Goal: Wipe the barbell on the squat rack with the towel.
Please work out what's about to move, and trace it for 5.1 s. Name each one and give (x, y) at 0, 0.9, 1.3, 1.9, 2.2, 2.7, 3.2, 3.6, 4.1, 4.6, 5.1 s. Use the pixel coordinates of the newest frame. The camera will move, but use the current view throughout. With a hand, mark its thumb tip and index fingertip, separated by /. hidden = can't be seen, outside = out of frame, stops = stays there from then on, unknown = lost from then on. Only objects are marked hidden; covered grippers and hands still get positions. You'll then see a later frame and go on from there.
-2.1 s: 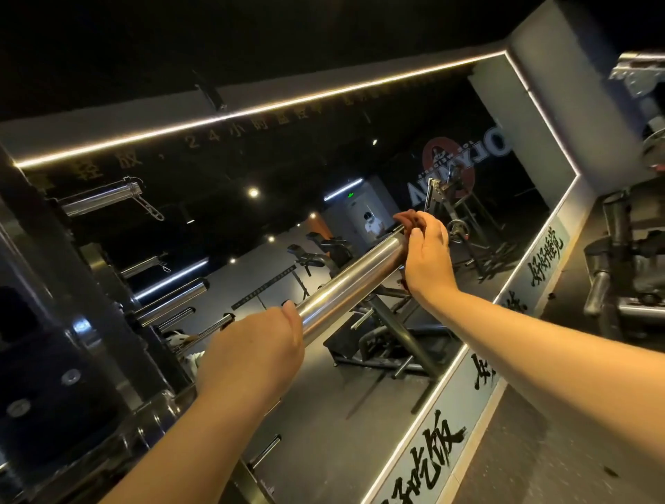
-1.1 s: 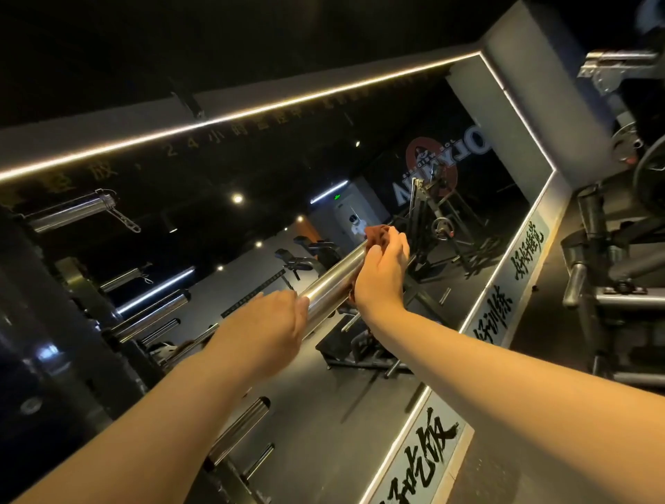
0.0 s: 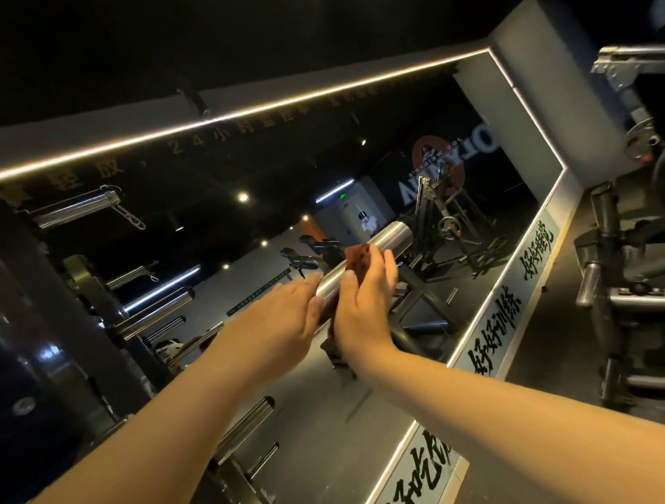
orange-red and black towel: (357, 261) (366, 263) (348, 274) (358, 262) (329, 295) (363, 267) (362, 269) (342, 274) (301, 342) (235, 381) (193, 385)
left hand: (322, 296)/(321, 264) (322, 297)/(321, 270) (322, 310)/(327, 271) (287, 328)/(295, 288) (289, 328)/(295, 288) (286, 329)/(293, 288) (290, 329)/(296, 288) (282, 329)/(285, 283) (232, 375)/(239, 317) (205, 389)/(224, 341) (161, 403)/(184, 388)
right hand: (351, 272)/(368, 241) (355, 272)/(376, 243) (337, 286)/(364, 251) (352, 274)/(372, 244) (315, 310)/(347, 270) (348, 274)/(384, 254) (343, 277)/(379, 249) (329, 289)/(356, 250) (278, 348)/(328, 305) (209, 399)/(267, 345) (174, 451)/(170, 382)

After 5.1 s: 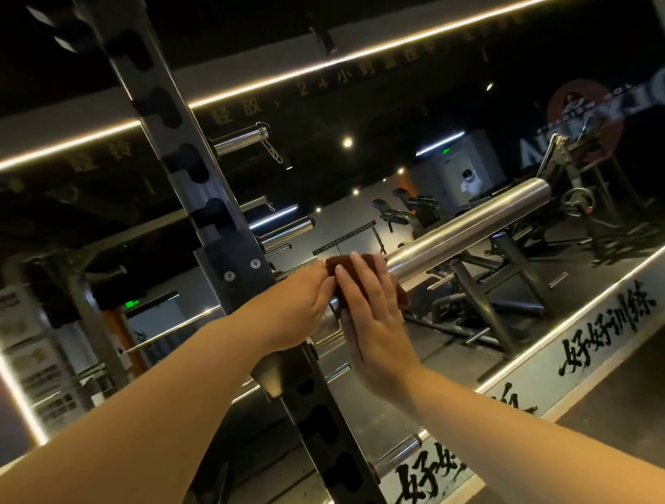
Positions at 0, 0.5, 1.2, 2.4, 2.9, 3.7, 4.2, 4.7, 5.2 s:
orange-red and black towel: (359, 272) (354, 287) (316, 280) (150, 390) (139, 393) (90, 411) (89, 419) (103, 408) (147, 383)
left hand: (339, 278)/(347, 275) (325, 272)/(326, 264) (229, 346)/(236, 312) (123, 406)/(134, 407) (73, 405)/(107, 408) (78, 422)/(101, 426) (41, 444)/(69, 443) (97, 412)/(99, 433) (80, 405)/(94, 424)
right hand: (343, 310)/(346, 266) (352, 327)/(339, 289) (324, 272)/(313, 259) (143, 373)/(159, 359) (161, 418)/(150, 369) (97, 445)/(103, 397) (102, 440)/(105, 397) (120, 425)/(124, 388) (164, 401)/(166, 362)

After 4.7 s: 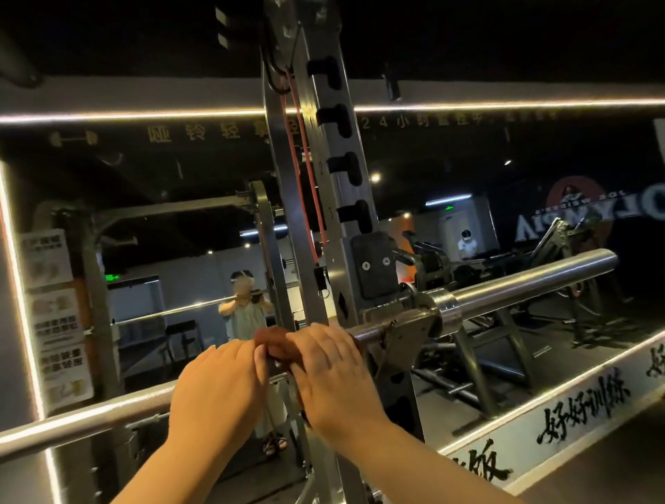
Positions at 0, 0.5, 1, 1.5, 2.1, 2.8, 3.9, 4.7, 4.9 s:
orange-red and black towel: (279, 346) (311, 336) (331, 335) (308, 333) (334, 328) (346, 324) (312, 347) (323, 345) (355, 338)
left hand: (263, 350)/(258, 369) (266, 338)/(257, 361) (261, 364)/(270, 327) (246, 375)/(273, 334) (238, 374)/(270, 342) (274, 362)/(301, 330) (291, 355)/(325, 338) (268, 361)/(304, 340) (295, 355)/(326, 332)
right hand: (296, 363)/(293, 335) (326, 353)/(325, 322) (334, 348)/(351, 319) (305, 347)/(337, 321) (333, 340)/(361, 323) (349, 330)/(366, 315) (310, 361)/(341, 334) (320, 353)/(354, 331) (353, 348)/(384, 327)

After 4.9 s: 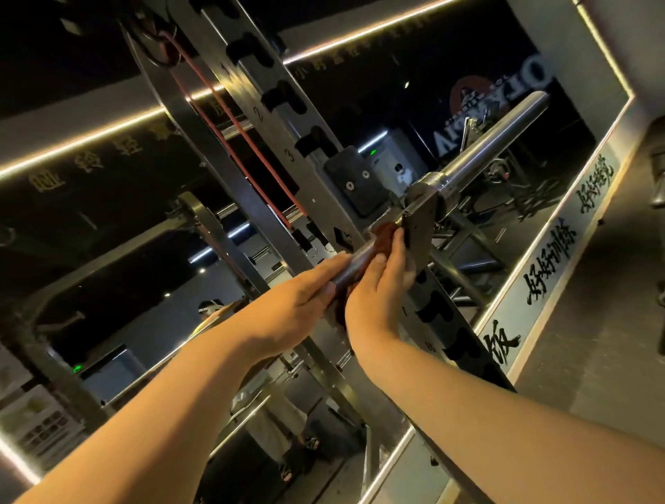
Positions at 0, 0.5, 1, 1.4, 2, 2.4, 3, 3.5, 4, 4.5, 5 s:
orange-red and black towel: (377, 246) (357, 271) (338, 287) (347, 277) (346, 277) (346, 278) (320, 298) (297, 320) (276, 341) (264, 354) (242, 378)
left hand: (333, 285)/(349, 252) (331, 286)/(350, 252) (281, 329)/(298, 290) (284, 322)/(298, 287) (284, 324)/(298, 286) (284, 323)/(298, 287) (268, 341)/(280, 301) (233, 371)/(250, 325) (236, 367)/(253, 324) (213, 390)/(233, 342) (172, 429)/(196, 371)
right hand: (381, 255)/(399, 224) (356, 278)/(378, 246) (334, 292)/(364, 260) (360, 266)/(388, 238) (359, 263)/(381, 237) (357, 266)/(387, 239) (319, 294)/(354, 261) (301, 313)/(336, 279) (278, 334)/(316, 293) (270, 337)/(308, 300) (251, 362)/(284, 327)

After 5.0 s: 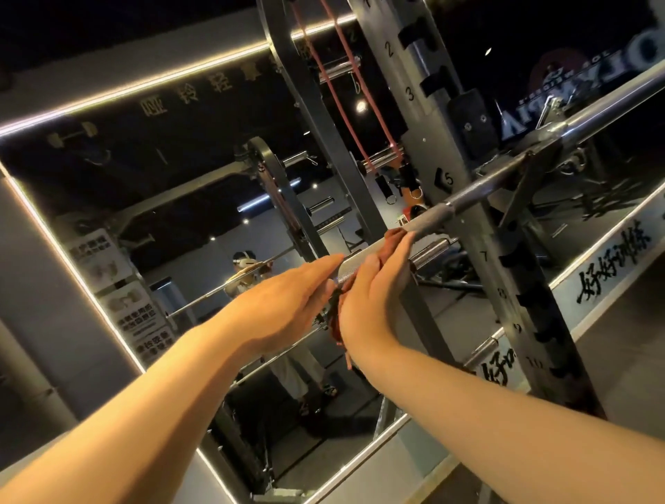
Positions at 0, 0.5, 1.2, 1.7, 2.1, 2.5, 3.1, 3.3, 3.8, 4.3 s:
orange-red and black towel: (372, 265) (350, 278) (343, 288) (342, 292) (316, 291) (317, 311) (300, 330) (303, 330) (293, 317) (281, 326)
left hand: (333, 280)/(344, 249) (302, 302)/(320, 261) (288, 307)/(305, 274) (286, 309)/(300, 274) (196, 370)/(220, 325) (176, 375)/(196, 329) (133, 386)/(142, 400) (134, 378)/(149, 390) stops
right hand: (385, 251)/(410, 231) (361, 261)/(393, 238) (368, 257)/(381, 233) (362, 266)/(385, 240) (304, 296)/(326, 253) (285, 301)/(279, 291) (258, 287)/(273, 299) (247, 287)/(267, 289) (258, 287)/(283, 302) (253, 291)/(273, 304)

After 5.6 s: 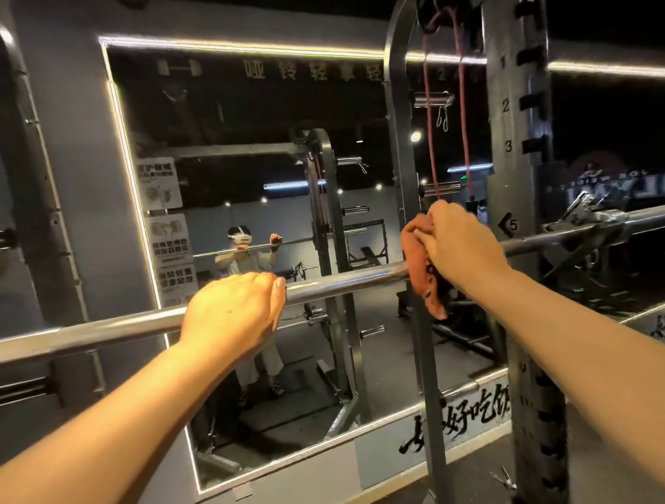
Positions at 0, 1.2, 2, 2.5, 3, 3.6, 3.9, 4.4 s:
orange-red and black towel: (422, 264) (366, 264) (399, 283) (379, 290) (357, 296) (296, 314) (311, 325) (247, 337)
left hand: (285, 272)/(274, 287) (283, 275)/(275, 281) (286, 275)/(276, 284) (276, 284)/(269, 282) (249, 285)/(239, 292) (184, 299)/(175, 321) (160, 308)/(151, 325) (119, 318)/(114, 335)
right hand: (423, 229)/(432, 226) (367, 278)/(361, 260) (411, 244)/(403, 269) (388, 248)/(384, 271) (368, 248)/(366, 275) (292, 271)/(297, 285) (289, 276)/(298, 275) (220, 298)/(233, 290)

